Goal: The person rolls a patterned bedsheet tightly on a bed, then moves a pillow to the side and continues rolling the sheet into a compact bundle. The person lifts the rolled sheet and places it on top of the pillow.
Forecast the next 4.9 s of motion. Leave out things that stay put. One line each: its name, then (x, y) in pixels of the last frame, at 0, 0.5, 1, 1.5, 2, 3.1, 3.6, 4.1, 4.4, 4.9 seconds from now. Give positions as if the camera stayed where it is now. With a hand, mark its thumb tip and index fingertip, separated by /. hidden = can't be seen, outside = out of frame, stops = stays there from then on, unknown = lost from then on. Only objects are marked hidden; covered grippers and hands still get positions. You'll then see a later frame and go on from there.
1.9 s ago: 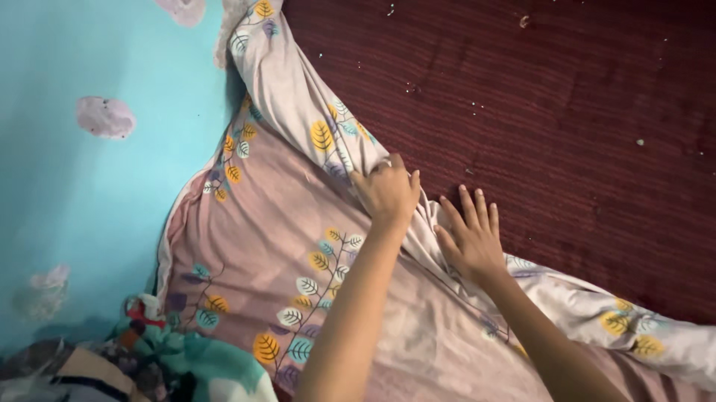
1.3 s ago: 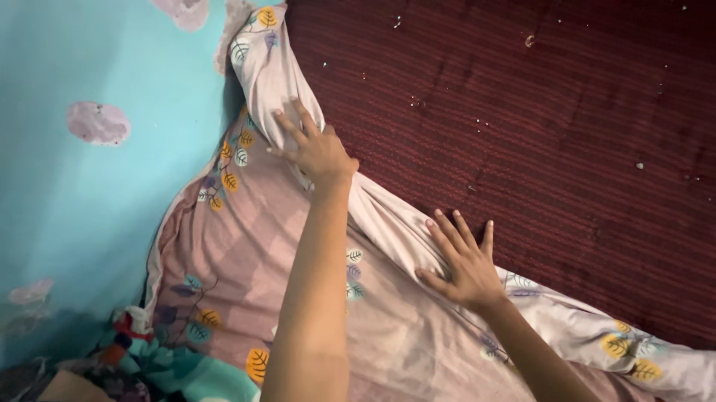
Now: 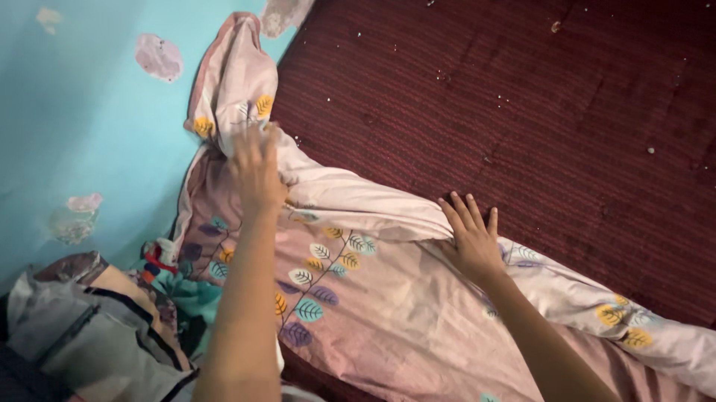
pink leaf-patterned bedsheet: (392, 257) (403, 257) (405, 252) (409, 256) (419, 265) (421, 277) (441, 275) (449, 279) (446, 285) (453, 295)
left hand: (283, 177)/(268, 127) (265, 195)/(259, 175) (268, 212)/(230, 172) (245, 214)/(222, 175) (289, 205)/(294, 166) (292, 236)/(293, 204) (322, 239)/(328, 217) (341, 225)/(340, 211) (326, 238)/(339, 218) (351, 246)/(339, 220)
right hand: (434, 241)/(443, 200) (439, 247)/(441, 211) (442, 251)/(428, 218) (443, 257)/(424, 224) (438, 267)/(439, 221) (438, 286)/(409, 271) (459, 261)/(464, 232) (466, 273)/(473, 255) (498, 278)/(508, 254) (470, 318)/(489, 283)

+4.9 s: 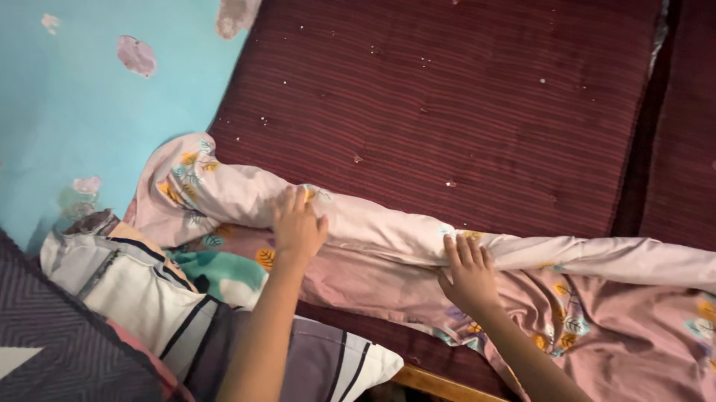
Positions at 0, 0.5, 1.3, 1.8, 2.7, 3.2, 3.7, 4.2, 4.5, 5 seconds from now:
pink leaf-patterned bedsheet: (420, 248) (424, 251) (433, 266) (451, 297) (460, 277) (497, 286) (567, 310) (598, 356) (607, 367) (651, 389)
left hand: (326, 219)/(313, 200) (354, 244)/(350, 225) (379, 248)/(374, 223) (354, 270)/(362, 256) (369, 257)/(362, 244) (454, 266)/(450, 236) (568, 330)/(570, 284) (579, 383)/(576, 332) outside/(567, 342) outside/(634, 373)
right hand: (439, 268)/(449, 234) (462, 254)/(472, 229) (479, 284)/(484, 258) (494, 309)/(495, 298) (553, 280)/(567, 260) (559, 298)/(560, 278) (637, 325)/(645, 300) outside/(673, 372) outside/(669, 392) outside

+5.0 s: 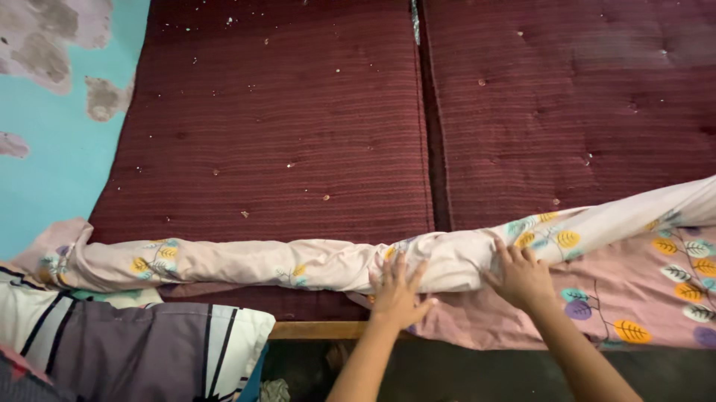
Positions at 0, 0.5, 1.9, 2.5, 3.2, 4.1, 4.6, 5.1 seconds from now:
pink leaf-patterned bedsheet: (431, 266) (441, 269) (454, 272) (486, 267) (502, 267) (507, 268) (549, 262) (562, 255)
left hand: (433, 302)/(418, 259) (446, 310)/(439, 275) (578, 304)/(551, 252) (578, 271)/(574, 244) (575, 269)/(570, 248) (569, 270)/(566, 252) (558, 262)/(558, 241) (560, 259)/(559, 240)
right hand: (483, 272)/(499, 240) (510, 281)/(502, 272) (608, 281)/(582, 250) (662, 258)/(647, 221) (659, 276)/(645, 217) (672, 292)/(641, 219) (658, 271)/(631, 212) outside

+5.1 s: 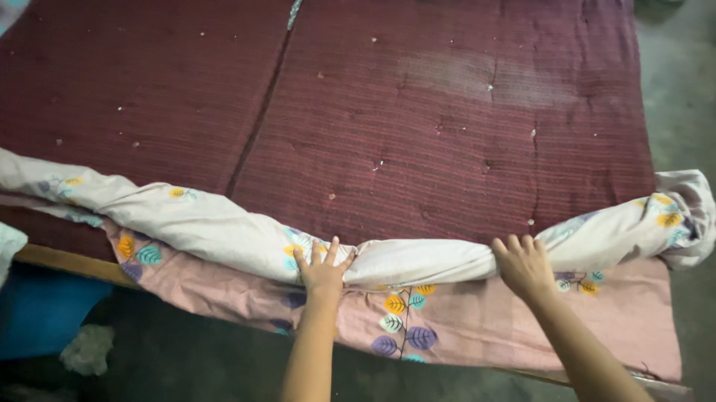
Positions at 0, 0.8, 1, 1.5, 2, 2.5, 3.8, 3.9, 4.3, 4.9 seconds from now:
pink leaf-patterned bedsheet: (341, 270) (334, 278) (339, 284) (378, 303) (406, 310) (426, 315) (422, 315) (424, 313) (406, 309) (420, 316)
left hand: (340, 273)/(354, 256) (394, 321)/(393, 266) (457, 356)/(457, 293) outside/(519, 323) (501, 375)/(512, 318) (508, 380)/(517, 318) outside/(516, 322) outside/(515, 321) unknown
right hand: (507, 260)/(499, 248) (513, 348)/(517, 329) (509, 355)/(516, 324) (607, 334)/(579, 301) (696, 327)/(692, 319) (699, 401)/outside outside outside (714, 377)/outside outside

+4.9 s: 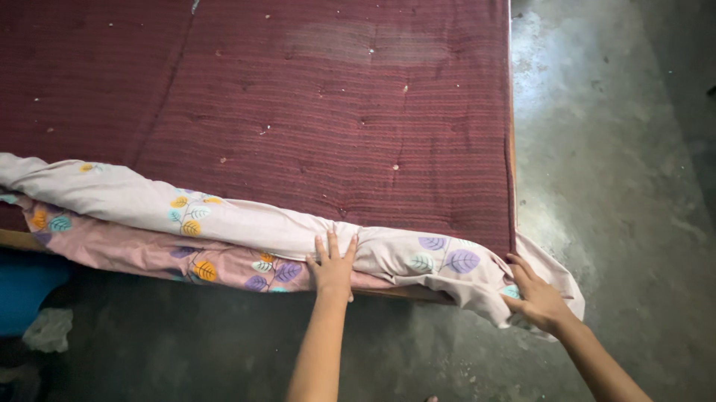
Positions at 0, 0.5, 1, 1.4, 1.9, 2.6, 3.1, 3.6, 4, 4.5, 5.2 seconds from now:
pink leaf-patterned bedsheet: (268, 234) (270, 235) (262, 244) (254, 257) (182, 287) (104, 302) (45, 317) (64, 281) (142, 141) (62, 126) (22, 179)
left hand: (349, 300)/(355, 236) (352, 298)/(351, 237) (424, 312)/(451, 236) (443, 306)/(461, 267) (377, 291)/(391, 224) (295, 315)/(230, 210) (228, 308)/(170, 208) (209, 219)/(171, 186) (138, 152)/(115, 136) (12, 46)/outside (31, 61)/(29, 39)
right hand: (501, 298)/(509, 265) (479, 316)/(497, 294) (471, 312)/(484, 294) (458, 316)/(466, 293) (392, 293)/(405, 261) (261, 256)/(291, 226) (103, 236)/(129, 189) (14, 188)/(18, 119) (373, 78)/(366, 31) (310, 64)/outside (127, 105)/outside

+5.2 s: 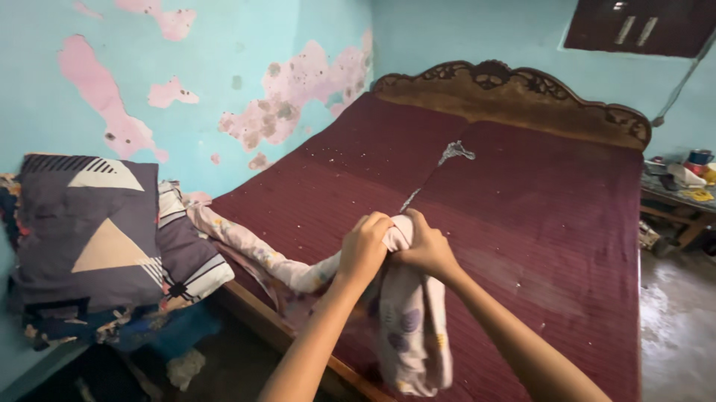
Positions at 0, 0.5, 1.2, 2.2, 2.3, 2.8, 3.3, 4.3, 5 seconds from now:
pink leaf-patterned bedsheet: (336, 274) (345, 228) (370, 184) (270, 194) (271, 191) (280, 168) (285, 131) (237, 111) (266, 99)
left hand: (384, 231)/(391, 224) (357, 244)/(332, 195) (295, 207)/(290, 198) (262, 141)/(267, 130) (264, 140)/(268, 128) (267, 141)/(260, 117) (254, 155)/(257, 140) (237, 103)/(233, 73) (294, 154)/(262, 140)
right hand: (397, 256)/(411, 209) (411, 207)/(392, 171) (445, 171)/(441, 135) (273, 175)/(290, 128) (268, 175)/(284, 124) (285, 143)/(274, 113) (288, 110)/(279, 87) (228, 69)/(243, 20) (232, 18)/outside

